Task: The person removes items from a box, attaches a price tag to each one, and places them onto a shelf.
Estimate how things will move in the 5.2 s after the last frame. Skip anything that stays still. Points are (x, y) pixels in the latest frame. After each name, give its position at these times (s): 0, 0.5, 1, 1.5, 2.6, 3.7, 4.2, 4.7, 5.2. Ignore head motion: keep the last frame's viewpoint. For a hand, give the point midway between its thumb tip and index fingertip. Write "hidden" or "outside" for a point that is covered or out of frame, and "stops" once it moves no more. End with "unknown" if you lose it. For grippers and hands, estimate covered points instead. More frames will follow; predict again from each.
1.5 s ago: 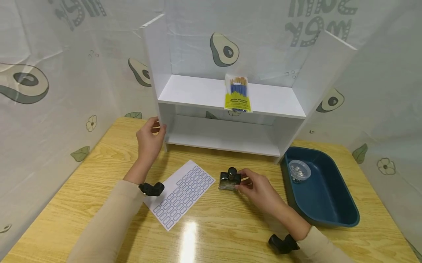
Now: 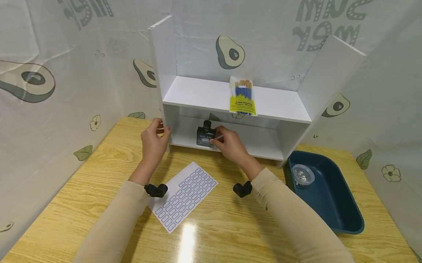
clear round container of thumbtacks: (302, 176) (302, 176) (302, 176) (302, 176) (303, 176) (308, 168) (300, 168) (264, 180) (243, 191)
right hand: (216, 135) (216, 135) (230, 144) (263, 163) (310, 171) (313, 168) (305, 167) (268, 179) (248, 189)

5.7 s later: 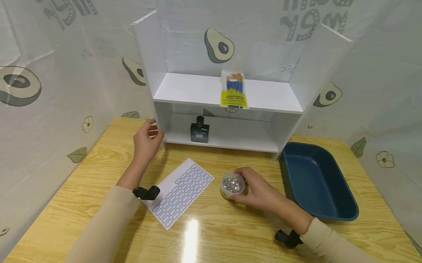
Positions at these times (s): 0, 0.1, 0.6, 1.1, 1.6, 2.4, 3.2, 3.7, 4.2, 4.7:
sheet of blue-bordered price labels: (179, 193) (179, 193) (179, 193) (177, 192) (178, 192) (181, 180) (197, 168) (208, 175) (209, 183) (210, 183)
left hand: (164, 126) (164, 131) (173, 162) (175, 181) (176, 179) (181, 162) (201, 154) (215, 159) (219, 163) (220, 161)
right hand: (235, 184) (234, 186) (233, 186) (233, 186) (233, 186) (233, 185) (235, 165) (228, 166) stops

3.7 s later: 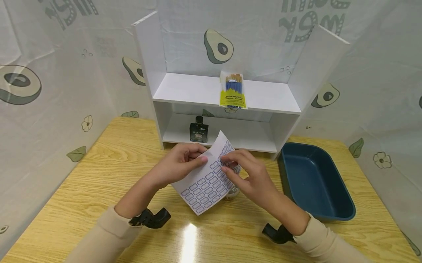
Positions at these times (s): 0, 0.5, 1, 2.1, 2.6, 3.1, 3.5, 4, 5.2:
sheet of blue-bordered price labels: (206, 175) (208, 183) (208, 182) (207, 184) (206, 186) (203, 175) (185, 178) (179, 188) (180, 193)
small price label sticker: hidden hidden hidden (220, 169) (219, 168) (220, 168) (227, 167) (237, 169) (240, 188)
left hand: (213, 158) (218, 162) (218, 161) (219, 162) (218, 161) (207, 157) (190, 159) (180, 170) (189, 168)
right hand: (226, 166) (226, 167) (227, 168) (228, 168) (228, 169) (230, 170) (237, 170) (247, 172) (247, 188)

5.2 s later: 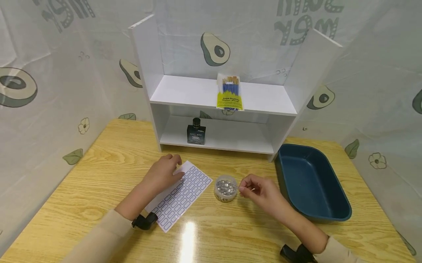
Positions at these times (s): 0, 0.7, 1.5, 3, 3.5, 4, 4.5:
small price label sticker: (237, 189) (228, 202) (225, 204) hidden hidden hidden hidden
left hand: (186, 170) (222, 186) (229, 189) stops
right hand: (244, 190) (237, 203) (233, 205) (236, 195) (232, 189) stops

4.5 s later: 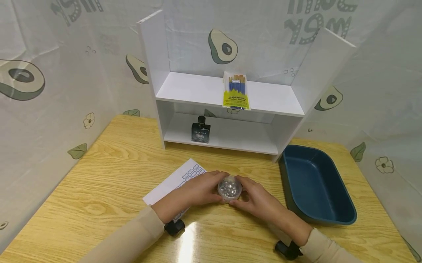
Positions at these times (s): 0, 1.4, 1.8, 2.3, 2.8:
clear round container of thumbtacks: (229, 189) (255, 143) (254, 139) (253, 138) hidden
left hand: (231, 188) (166, 116) stops
right hand: (234, 190) (262, 143) (261, 139) (260, 137) unknown

